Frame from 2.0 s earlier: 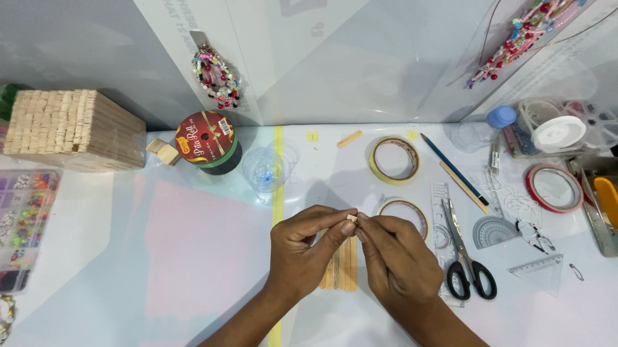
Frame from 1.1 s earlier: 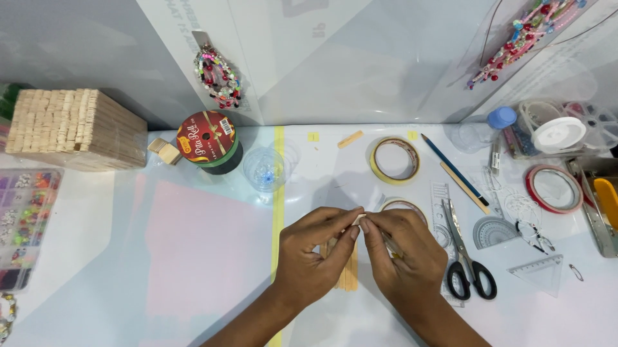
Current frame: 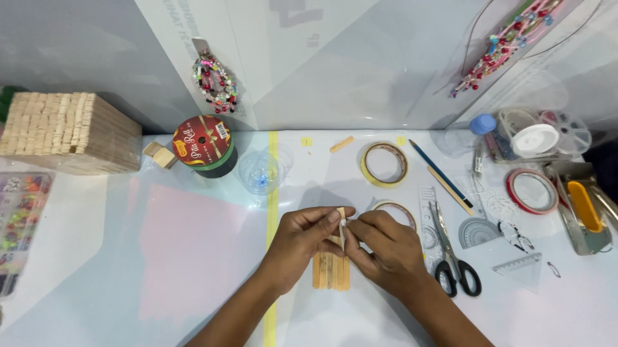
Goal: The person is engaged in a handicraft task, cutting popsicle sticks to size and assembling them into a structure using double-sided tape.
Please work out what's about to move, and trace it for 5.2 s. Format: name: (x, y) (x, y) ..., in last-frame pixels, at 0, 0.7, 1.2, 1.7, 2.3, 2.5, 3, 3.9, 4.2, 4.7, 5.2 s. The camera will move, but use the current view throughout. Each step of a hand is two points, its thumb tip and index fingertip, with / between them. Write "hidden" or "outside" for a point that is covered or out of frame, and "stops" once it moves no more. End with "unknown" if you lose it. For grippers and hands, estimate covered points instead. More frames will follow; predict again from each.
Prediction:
short cut popsicle stick piece: (342, 220) (322, 213) (316, 206) (320, 212) (323, 212) (323, 218) (325, 232) (331, 238) (356, 227) (341, 241) (338, 256)
white tape backing strip: (343, 234) (336, 230) (387, 196) (423, 172) (417, 176) stops
yellow utility knife: hidden hidden (387, 260) (419, 249) (443, 241) (423, 270) (396, 228) stops
left hand: (338, 214)/(353, 211) (316, 195)/(329, 194) (307, 190)/(320, 188) (312, 194)/(324, 190) (314, 196)/(327, 190) (311, 201)/(330, 196) (312, 217)/(333, 222) (317, 230)/(336, 224) (313, 218)/(331, 198) (331, 237)/(342, 232) (331, 254)/(341, 243)
right hand: (350, 225)/(350, 228) (349, 240)/(351, 240) (364, 231)/(360, 234) (440, 167)/(437, 171) (416, 185)/(409, 188) (399, 216)/(398, 208) (348, 245)/(334, 244) (348, 248)/(336, 250) (366, 239)/(361, 241) (359, 252)/(349, 252) (354, 269)/(341, 262)

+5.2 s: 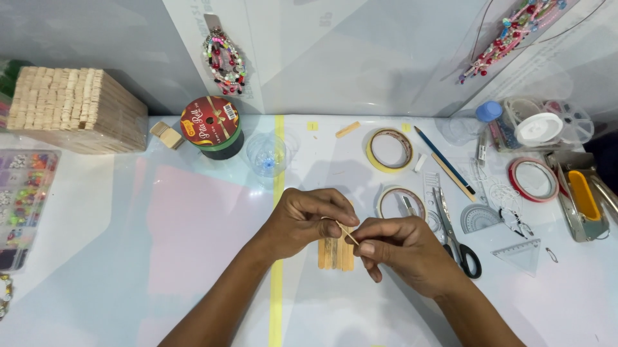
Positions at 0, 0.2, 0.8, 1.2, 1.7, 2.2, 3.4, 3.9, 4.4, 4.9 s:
short cut popsicle stick piece: (348, 234) (352, 237) (342, 219) (352, 211) (378, 194) (368, 201) (365, 202) stops
clear plastic cup: (267, 155) (267, 155) (267, 155) (267, 155) (341, 225) stops
left hand: (342, 231)/(352, 221) (336, 222)/(346, 202) (309, 216)/(316, 210) (286, 185)/(239, 137) (341, 254)/(335, 191) stops
right hand: (362, 247)/(349, 241) (364, 247)/(353, 237) (358, 223)/(354, 215) (370, 217)/(363, 208) (393, 203)/(387, 192) (383, 209)/(376, 197) (380, 209)/(374, 199) stops

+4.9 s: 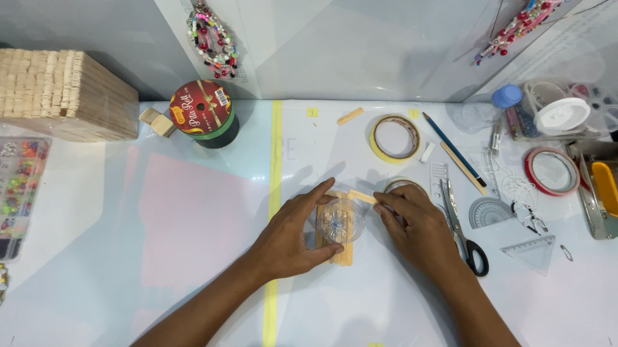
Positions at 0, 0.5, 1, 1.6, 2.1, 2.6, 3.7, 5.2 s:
short cut popsicle stick piece: (363, 197) (362, 196) (363, 196) (362, 197) (369, 192) (372, 187) (367, 190) (367, 191)
clear plastic cup: (340, 221) (340, 222) (339, 221) (339, 221) (318, 202) (332, 210) (339, 207) (338, 204)
left hand: (335, 250)/(329, 181) (334, 250)/(329, 181) (336, 251)/(329, 182) (335, 251)/(328, 182) (332, 229)/(300, 160) (338, 237)/(313, 167) stops
right hand: (379, 204)/(371, 194) (380, 204)/(371, 194) (380, 205)/(372, 193) (380, 204)/(372, 194) (386, 202)/(381, 191) (389, 200)/(385, 187) (385, 202)/(379, 189) (384, 203)/(377, 189)

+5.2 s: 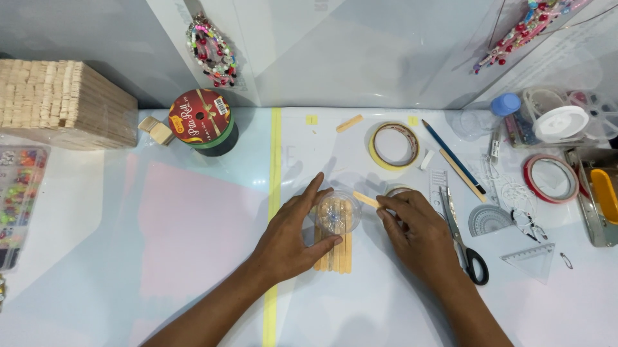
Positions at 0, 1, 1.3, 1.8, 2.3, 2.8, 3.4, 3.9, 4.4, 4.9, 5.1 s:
short cut popsicle stick piece: (367, 200) (369, 197) (370, 197) (369, 198) (367, 200) (352, 205) (333, 201) stops
clear plastic cup: (337, 213) (337, 210) (338, 210) (338, 211) (337, 211) (275, 189) (256, 193) stops
left hand: (337, 242)/(317, 175) (337, 239)/(318, 175) (338, 239)/(318, 175) (337, 238)/(318, 175) (338, 240)/(316, 174) (286, 220)/(252, 155) (263, 250)/(243, 219) (341, 260)/(330, 221) (342, 255)/(328, 221) stops
right hand: (384, 211)/(377, 198) (386, 209)/(381, 196) (386, 209)/(380, 196) (386, 208)/(380, 196) (384, 210)/(378, 197) (372, 210)/(364, 203) (351, 208)/(347, 193) stops

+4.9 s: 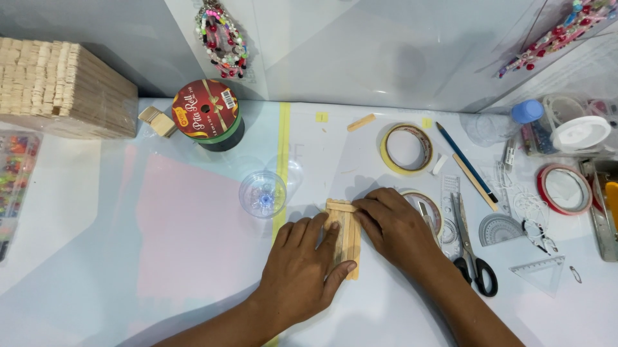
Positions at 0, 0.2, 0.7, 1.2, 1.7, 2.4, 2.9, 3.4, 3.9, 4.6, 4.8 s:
left hand: (353, 263)/(335, 224) (352, 263)/(336, 225) (350, 265)/(336, 226) (351, 266)/(335, 225) (351, 266)/(336, 225) (357, 267)/(338, 212) (362, 262)/(342, 209) (361, 262)/(343, 211) (358, 257)/(343, 210) (272, 232)/(217, 174) (280, 223)/(254, 175)
right hand: (356, 214)/(354, 201) (355, 214)/(354, 201) (358, 213)/(355, 200) (360, 214)/(354, 199) (354, 211)/(350, 202) (355, 215)/(348, 203) (365, 224)/(349, 211) (366, 228)/(349, 208) (367, 229)/(349, 208) (364, 221)/(350, 209) (374, 214)/(362, 203)

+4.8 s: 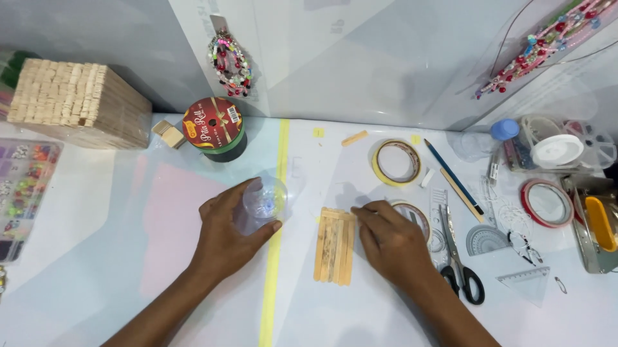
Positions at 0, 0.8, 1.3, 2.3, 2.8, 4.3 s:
short cut popsicle stick piece: (354, 138) (354, 138) (354, 138) (347, 141) (375, 193) (336, 226)
clear plastic cup: (264, 200) (342, 220) (342, 221) (340, 222) (263, 205) (247, 200)
left hand: (278, 228)/(255, 183) (339, 247)/(338, 200) (339, 247)/(338, 201) (336, 247)/(336, 202) (273, 231)/(260, 185) (338, 226)/(337, 223)
right hand: (365, 220)/(354, 210) (377, 212)/(366, 201) (378, 207)/(369, 195) (356, 147)/(352, 143) (379, 187)/(376, 171) (381, 218)/(375, 227)

